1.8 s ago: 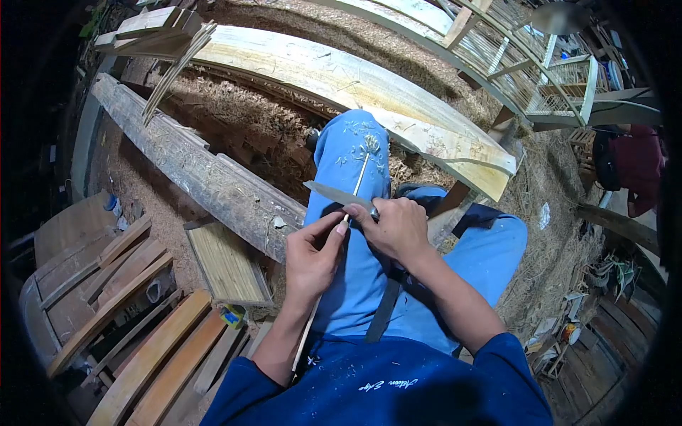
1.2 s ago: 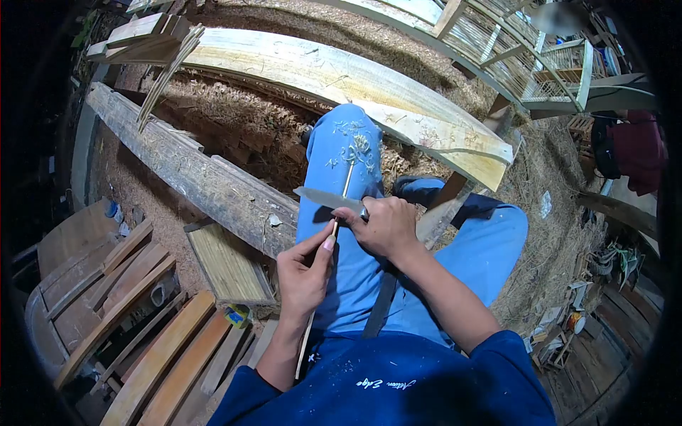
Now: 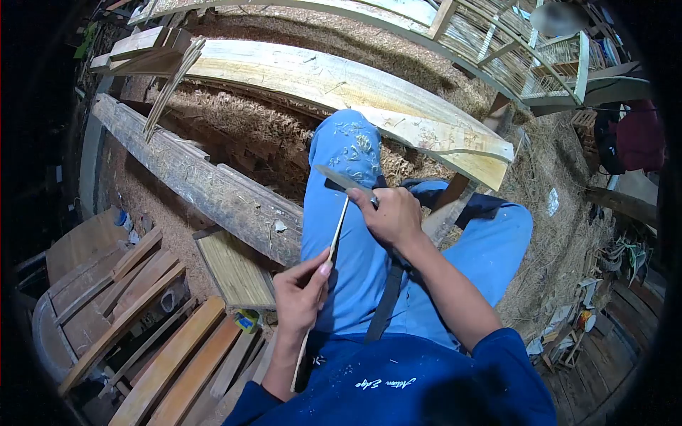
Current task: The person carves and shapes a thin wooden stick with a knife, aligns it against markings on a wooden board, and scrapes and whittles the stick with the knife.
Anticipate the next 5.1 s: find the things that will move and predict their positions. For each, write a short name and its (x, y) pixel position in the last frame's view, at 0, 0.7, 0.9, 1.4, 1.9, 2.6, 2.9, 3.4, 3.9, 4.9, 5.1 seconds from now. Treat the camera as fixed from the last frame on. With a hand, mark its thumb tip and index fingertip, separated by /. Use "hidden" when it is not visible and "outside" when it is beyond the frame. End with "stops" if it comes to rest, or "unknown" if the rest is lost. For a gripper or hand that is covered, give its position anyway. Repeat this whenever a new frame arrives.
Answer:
knife with steel blade: (362, 192) (361, 194) (357, 195) (363, 192) (358, 199) (360, 195) (358, 195) (358, 199) (363, 191) (353, 202) (358, 191)
thin wooden stick: (328, 264) (327, 264) (325, 263) (327, 264) (329, 253) (330, 256) (324, 266) (325, 254) (320, 267) (324, 240) (328, 244)
left hand: (330, 264)/(331, 249) (331, 254)/(333, 239) (328, 248)/(330, 233) (330, 255)/(332, 241) (331, 236)/(335, 222) (335, 239)/(335, 227) (328, 254)/(329, 239) (329, 238)/(333, 224) (323, 257)/(325, 243) (334, 218)/(331, 204) (335, 226)/(333, 211)
right hand: (349, 193)/(376, 210) (346, 197)/(375, 214) (343, 196)/(372, 214) (350, 194)/(376, 211) (343, 203)/(375, 218) (346, 198)/(375, 214) (343, 199)/(372, 213) (341, 207)/(370, 217) (349, 191)/(375, 211) (341, 205)/(372, 221) (345, 194)/(376, 212)

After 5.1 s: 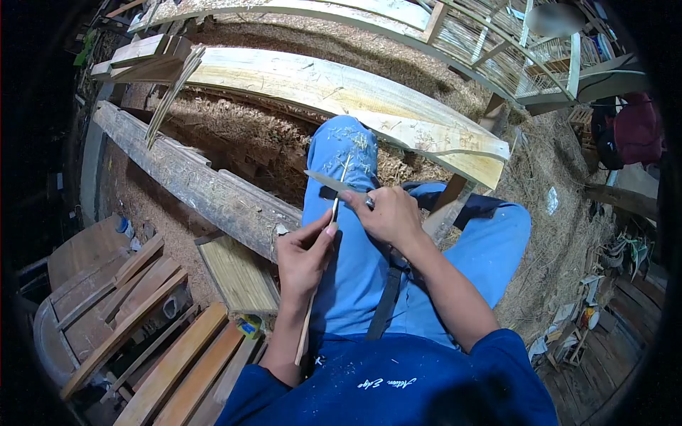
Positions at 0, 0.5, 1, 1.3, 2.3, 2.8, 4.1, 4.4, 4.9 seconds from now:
knife with steel blade: (357, 193) (352, 203) (361, 191) (353, 202) (409, 181) (433, 174) (345, 210) (348, 211) (356, 205)
thin wooden stick: (328, 244) (323, 245) (326, 265) (324, 243) (343, 270) (355, 270) (333, 228) stops
left hand: (335, 226)/(333, 212) (335, 227)/(328, 212) (331, 257)/(328, 243) (332, 223)/(332, 211) (339, 267)/(346, 256) (356, 275)/(358, 253) (334, 230)/(334, 220) (336, 236)/(335, 224) (339, 227)/(341, 219)
right hand: (344, 196)/(374, 213) (340, 206)/(371, 220) (348, 190)/(377, 211) (340, 206)/(370, 217) (384, 186)/(371, 200) (405, 175)/(393, 185) (349, 223)/(339, 197) (352, 222)/(341, 198) (366, 223)/(348, 197)

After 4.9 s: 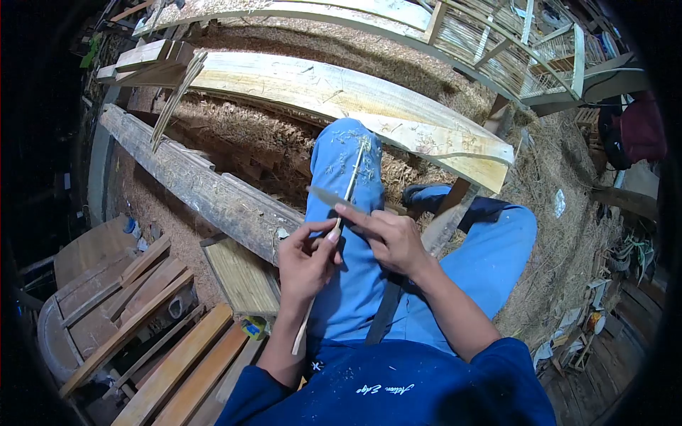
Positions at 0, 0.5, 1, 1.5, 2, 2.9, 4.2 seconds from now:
knife with steel blade: (353, 211) (349, 207) (342, 220) (349, 201) (344, 226) (339, 227) (355, 181)
thin wooden stick: (334, 234) (330, 246) (326, 240) (322, 263) (330, 245) (327, 245) (326, 240)
left hand: (335, 232)/(338, 225) (330, 247)/(332, 237) (330, 238)/(330, 229) (322, 267)/(322, 257) (334, 237)/(336, 232) (325, 245)/(329, 240) (326, 242)/(327, 234)
right hand: (364, 229)/(344, 203) (365, 224)/(343, 203) (358, 232)/(337, 211) (362, 219)/(341, 197) (359, 242)/(337, 223) (357, 240)/(332, 221) (373, 200)/(351, 174)

